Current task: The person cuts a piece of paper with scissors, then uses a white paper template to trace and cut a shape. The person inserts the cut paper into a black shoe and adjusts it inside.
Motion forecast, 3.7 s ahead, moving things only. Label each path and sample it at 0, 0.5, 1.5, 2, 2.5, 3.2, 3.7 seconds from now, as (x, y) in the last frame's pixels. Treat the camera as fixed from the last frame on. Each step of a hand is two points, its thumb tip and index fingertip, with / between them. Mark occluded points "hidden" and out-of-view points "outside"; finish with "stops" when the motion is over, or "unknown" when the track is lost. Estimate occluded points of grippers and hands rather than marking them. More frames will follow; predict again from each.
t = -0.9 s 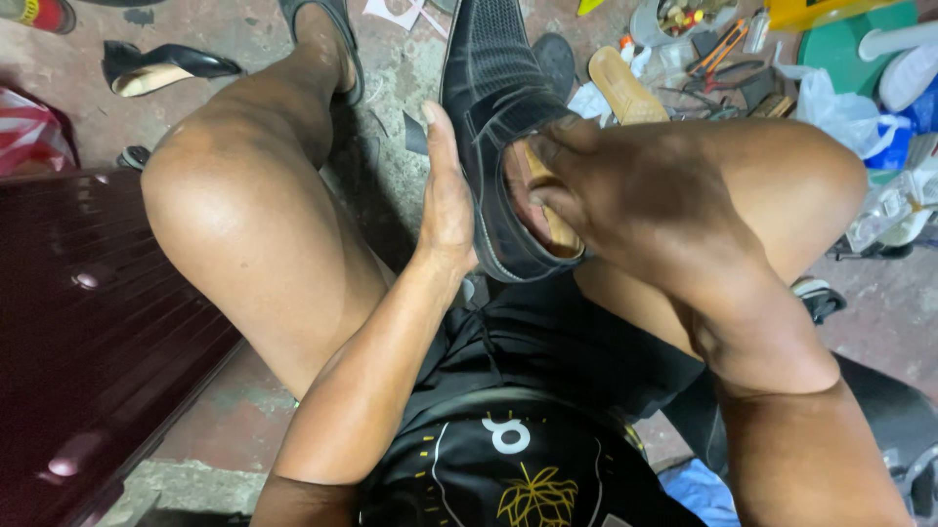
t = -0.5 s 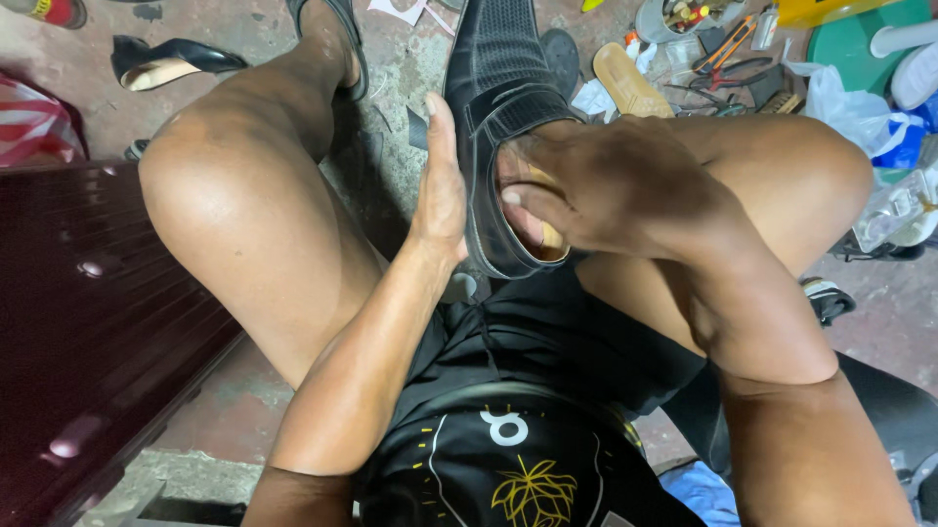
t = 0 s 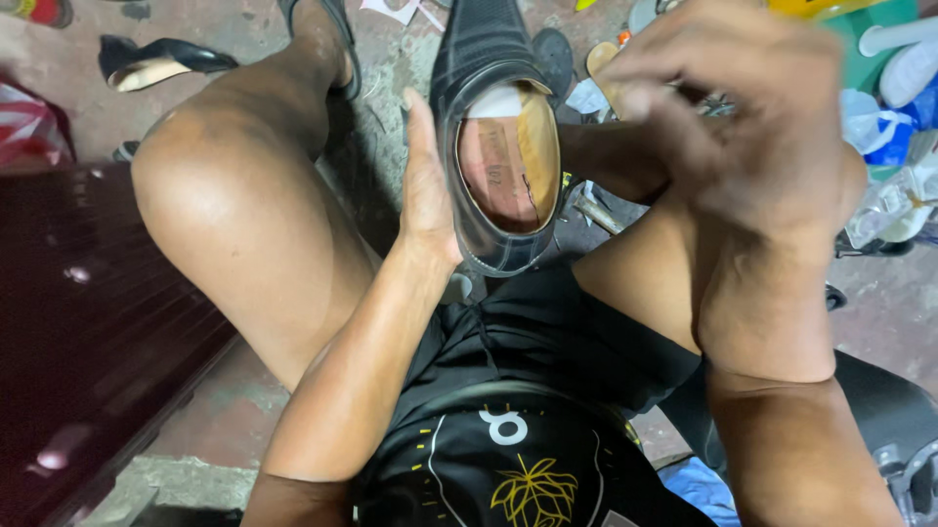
black leather loafer: (497, 129) (504, 125) (506, 115) (505, 123) (549, 141) (574, 132) (505, 94)
left hand: (403, 93)/(517, 95) (424, 101)/(523, 105) (435, 99)/(501, 117) (420, 94)/(528, 108) (445, 108)/(564, 131) (466, 161)/(454, 142) (457, 230)/(468, 203)
right hand: (630, 102)/(607, 82) (490, 213)/(514, 177) (473, 190)/(548, 186) (603, 96)/(575, 92) outside/(510, 4) outside/(547, 8) outside

